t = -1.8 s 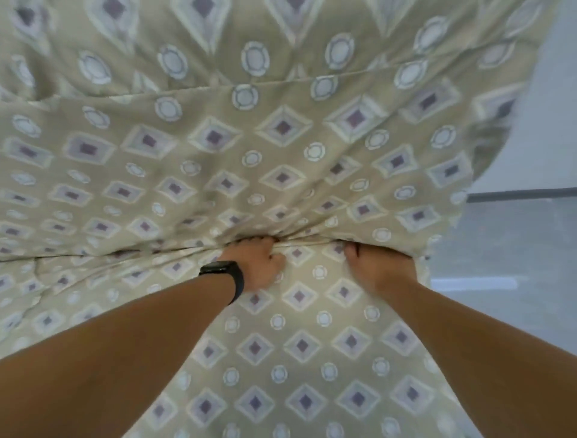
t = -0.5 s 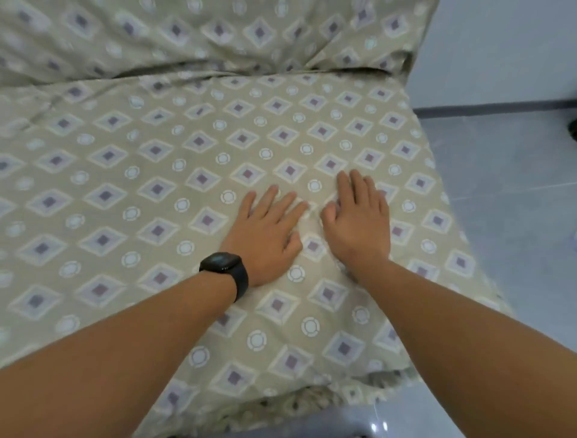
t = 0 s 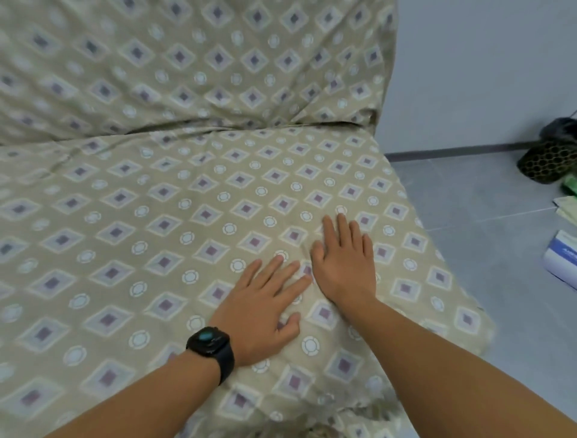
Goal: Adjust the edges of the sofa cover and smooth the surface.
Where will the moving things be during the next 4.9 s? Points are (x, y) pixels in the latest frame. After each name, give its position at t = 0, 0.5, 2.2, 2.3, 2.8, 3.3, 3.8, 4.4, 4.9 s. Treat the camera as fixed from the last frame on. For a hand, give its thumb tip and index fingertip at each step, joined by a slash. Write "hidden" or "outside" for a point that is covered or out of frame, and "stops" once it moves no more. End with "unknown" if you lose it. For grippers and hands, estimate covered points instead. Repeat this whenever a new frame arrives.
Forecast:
beige diamond-patterned sofa cover: (162, 181) (137, 186) (155, 189) (153, 191) (145, 193) (139, 194) (114, 212) (121, 215) (120, 217)
left hand: (296, 314)/(307, 275) (214, 424)/(247, 351) outside/(322, 391) outside/(303, 387) outside outside outside outside outside
right hand: (320, 242)/(330, 216) (309, 356)/(326, 310) (452, 352)/(448, 351) (469, 356)/(480, 359) outside/(212, 433) outside/(188, 430) outside outside outside

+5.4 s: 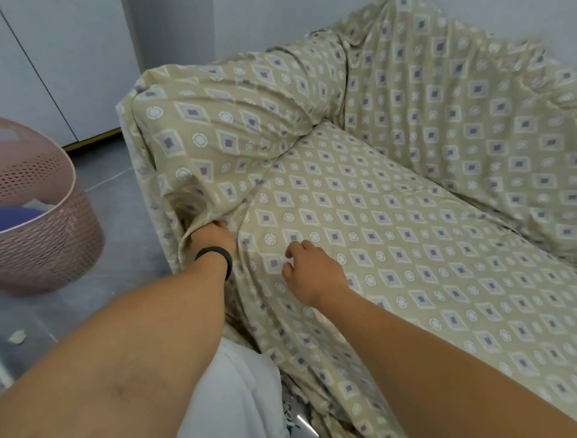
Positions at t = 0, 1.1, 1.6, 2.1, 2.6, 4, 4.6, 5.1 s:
beige diamond-patterned sofa cover: (370, 217) (385, 223) (385, 223) (385, 223) (385, 223) (385, 223) outside outside
left hand: (216, 220)/(208, 221) (452, 381)/(432, 351) (508, 282)/(485, 274) unknown
right hand: (288, 259)/(290, 252) (518, 404)/(505, 373) outside unknown

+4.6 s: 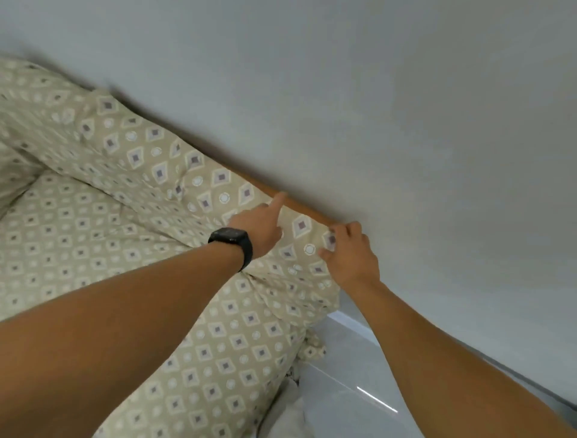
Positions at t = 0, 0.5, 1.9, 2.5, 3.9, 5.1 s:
beige diamond-patterned sofa cover: (135, 239) (146, 230) (155, 225) (163, 224) (168, 246) (196, 256)
left hand: (279, 223)/(285, 193) (308, 204)/(309, 196) (274, 203)/(276, 186) (173, 147)/(173, 147) (234, 320)/(239, 311) (261, 316)/(277, 294)
right hand: (320, 247)/(332, 230) (355, 221)/(357, 222) (296, 230)/(300, 213) (212, 202)/(236, 161) (257, 338)/(261, 327) (286, 324)/(292, 307)

